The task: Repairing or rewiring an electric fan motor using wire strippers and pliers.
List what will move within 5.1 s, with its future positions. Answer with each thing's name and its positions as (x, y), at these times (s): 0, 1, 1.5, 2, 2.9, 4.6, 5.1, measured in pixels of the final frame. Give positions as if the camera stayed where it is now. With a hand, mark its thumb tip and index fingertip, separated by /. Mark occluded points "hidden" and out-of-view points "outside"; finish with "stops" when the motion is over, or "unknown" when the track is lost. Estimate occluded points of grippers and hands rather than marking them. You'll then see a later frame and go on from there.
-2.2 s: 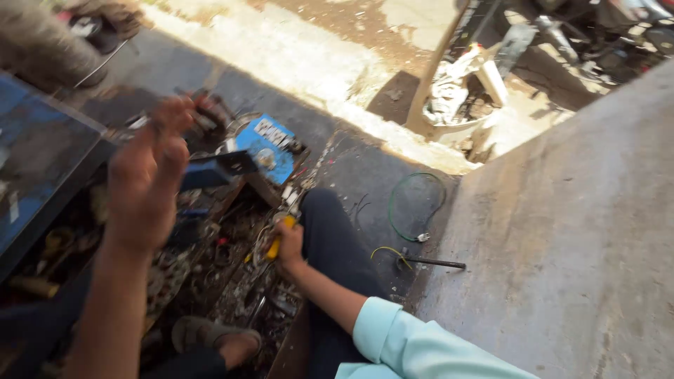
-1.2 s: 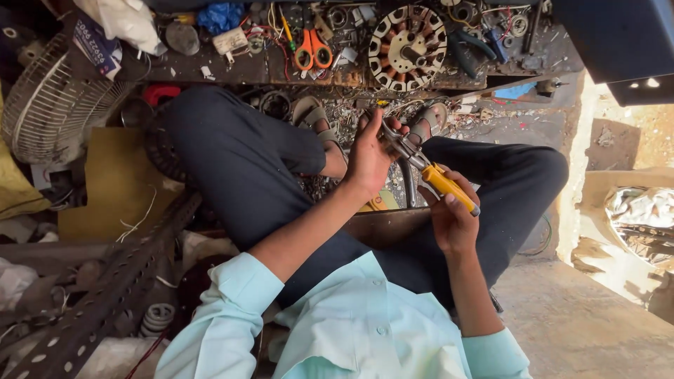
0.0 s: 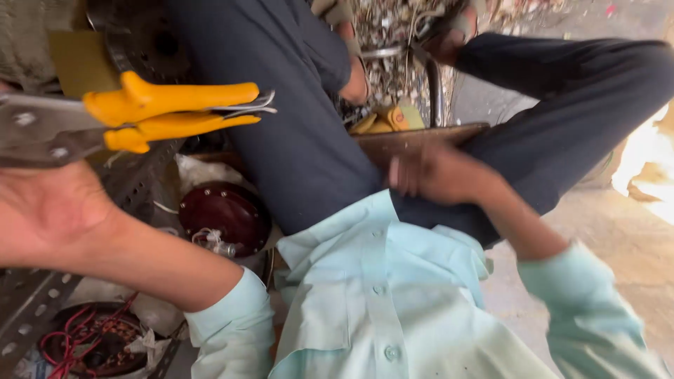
yellow-handled metal snips: hidden hidden hidden hidden (243, 146) (365, 18) (379, 54)
right hand: (425, 168)/(423, 157) (480, 74)/(473, 64) (432, 132)/(412, 130) (355, 73)/(338, 48) (462, 176)/(483, 141) unknown

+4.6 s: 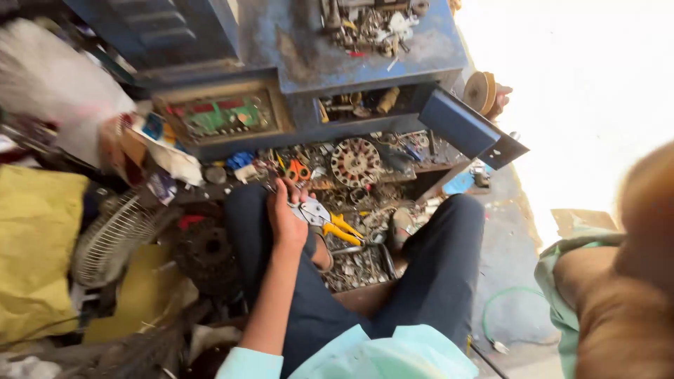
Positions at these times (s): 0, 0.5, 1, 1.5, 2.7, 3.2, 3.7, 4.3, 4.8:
yellow-handled metal snips: (322, 219) (327, 228) (319, 221) (378, 251) (387, 261) (388, 262) (388, 263) (390, 265) (393, 267)
left hand: (277, 181)/(291, 186) (281, 194)/(293, 200) (270, 193)/(285, 197) (357, 201)/(362, 208) (366, 219)/(382, 226) (365, 218)/(383, 227) (364, 218)/(383, 228) (369, 221)/(385, 227) (367, 218)/(396, 236)

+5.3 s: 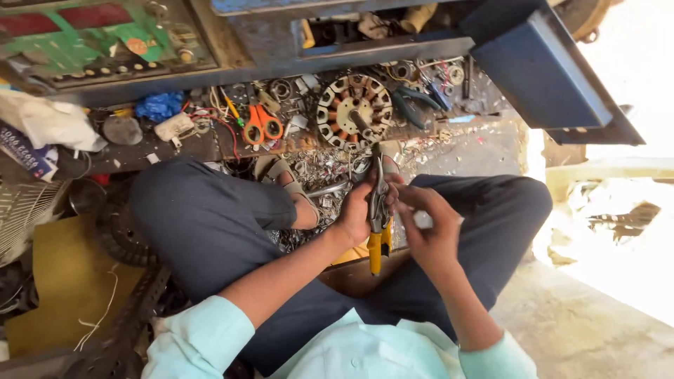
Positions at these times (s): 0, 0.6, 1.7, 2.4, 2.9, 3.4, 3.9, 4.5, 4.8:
yellow-handled metal snips: (378, 216) (381, 216) (379, 218) (406, 196) (401, 210) (397, 195) (398, 189) (395, 192) (415, 186)
left hand: (375, 172)/(392, 168) (387, 177)/(403, 161) (374, 173)/(391, 189) (377, 143)/(398, 93) (378, 119)/(383, 86) (370, 112)/(384, 95) (366, 115)/(383, 100) (376, 119)/(383, 98) (378, 129)/(383, 98)
right hand: (406, 202)/(408, 190) (399, 201)/(398, 201) (384, 261)/(378, 247) (400, 238)/(401, 229) (401, 252)/(399, 242) (401, 235)/(399, 228) (413, 221)/(411, 223) (398, 208)/(401, 199) (408, 200)/(413, 197)

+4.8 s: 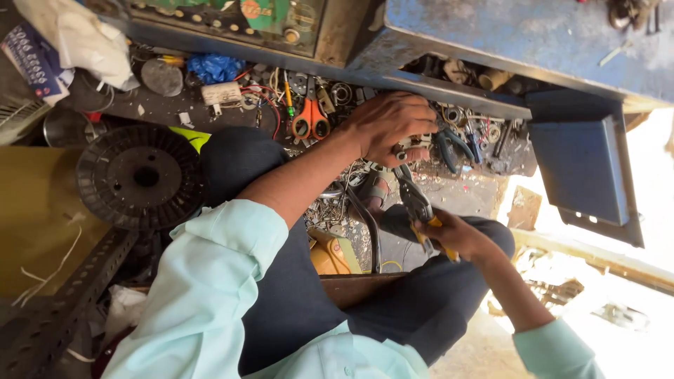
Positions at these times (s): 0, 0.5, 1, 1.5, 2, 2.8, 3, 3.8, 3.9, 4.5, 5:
yellow-handled metal snips: (423, 214) (432, 208) (439, 205) (438, 202) (462, 180) (437, 200) (419, 213) (438, 151) (436, 150) (445, 187) (523, 154)
left hand: (426, 157)/(435, 129) (421, 143)/(434, 127) (423, 139)/(436, 129) (423, 136)/(433, 129) (427, 135)/(437, 128) (424, 136)/(433, 129) (424, 136)/(434, 129) (432, 137)/(437, 127) (430, 138)/(428, 132) (422, 137)/(433, 131) (422, 135)/(432, 131)
right hand: (416, 226)/(416, 223) (420, 224)/(426, 223) (431, 218)/(445, 220) (428, 212)/(436, 216) (467, 192)/(479, 189) (425, 212)/(438, 213) (415, 217)/(420, 220) (469, 188)/(476, 179) (476, 182)/(481, 170) (447, 198)/(456, 196) (461, 173)/(460, 168)

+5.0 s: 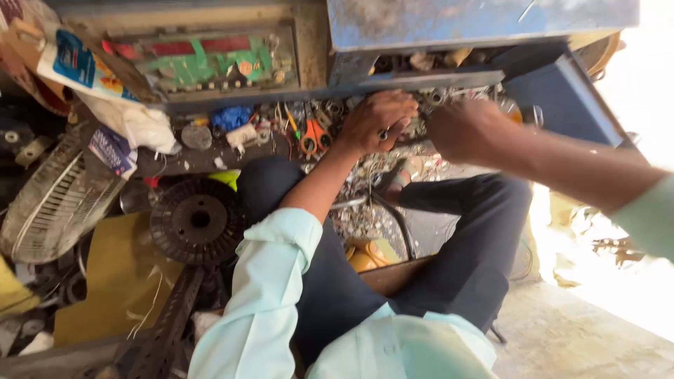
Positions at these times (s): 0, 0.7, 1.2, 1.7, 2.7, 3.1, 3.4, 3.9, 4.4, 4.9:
yellow-handled metal snips: (503, 109) (422, 190) (419, 207) (425, 206) (435, 191) (435, 183) (436, 179) (432, 166) (424, 148) (444, 168)
fan motor stator with copper windings: (389, 124) (382, 125) (381, 121) (382, 123) (380, 123) (376, 125) stops
left hand: (406, 120)/(415, 114) (404, 122)/(413, 115) (401, 118)/(410, 113) (394, 130)/(409, 112) (402, 158)/(412, 115) (399, 119)/(405, 111) (399, 118)/(403, 113) (399, 116)/(403, 112) (396, 115)/(400, 109) (391, 118)/(399, 111)
right hand: (452, 143)/(452, 140) (416, 207)/(413, 198) (426, 226)/(426, 211) (436, 224)/(434, 195) (488, 212)/(469, 208) (495, 187)/(473, 195) (508, 185)/(480, 203) (504, 160)/(480, 179) (480, 118)/(467, 144) (509, 168)/(490, 183)

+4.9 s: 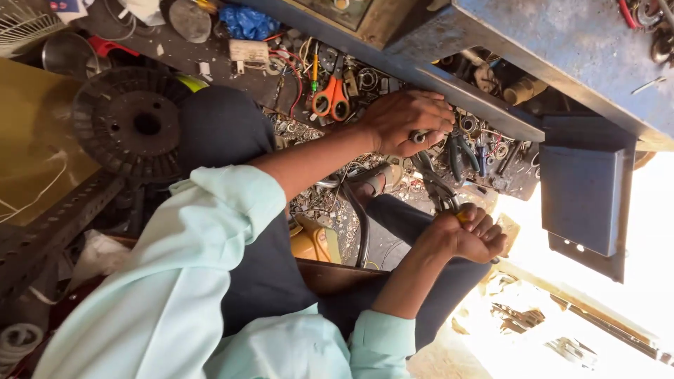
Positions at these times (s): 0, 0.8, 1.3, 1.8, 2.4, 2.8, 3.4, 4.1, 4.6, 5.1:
yellow-handled metal snips: (451, 205) (466, 204) (469, 196) (474, 190) (480, 184) (478, 179) (466, 191) (464, 205) (422, 232) (399, 256)
fan motor stator with copper windings: (417, 128) (418, 129) (411, 125) (414, 124) (415, 125) (418, 124) (414, 121) (418, 127) (438, 121) (438, 121)
left hand: (440, 134)/(448, 129) (440, 128)/(448, 128) (436, 123)/(447, 119) (441, 133)/(445, 125) (439, 126)/(441, 123) (443, 134)/(441, 127) (443, 125)/(438, 126) (443, 144)/(445, 133) (404, 219)/(398, 214) (411, 253)/(399, 240)
right hand: (510, 238)/(486, 243) (546, 236)/(509, 239) (550, 213)/(518, 217) (556, 207)/(523, 216) (574, 190)/(537, 203) (571, 200)/(530, 197) (548, 220)/(513, 226) (527, 237)/(509, 247) (471, 257)/(459, 264) (418, 303)/(421, 274)

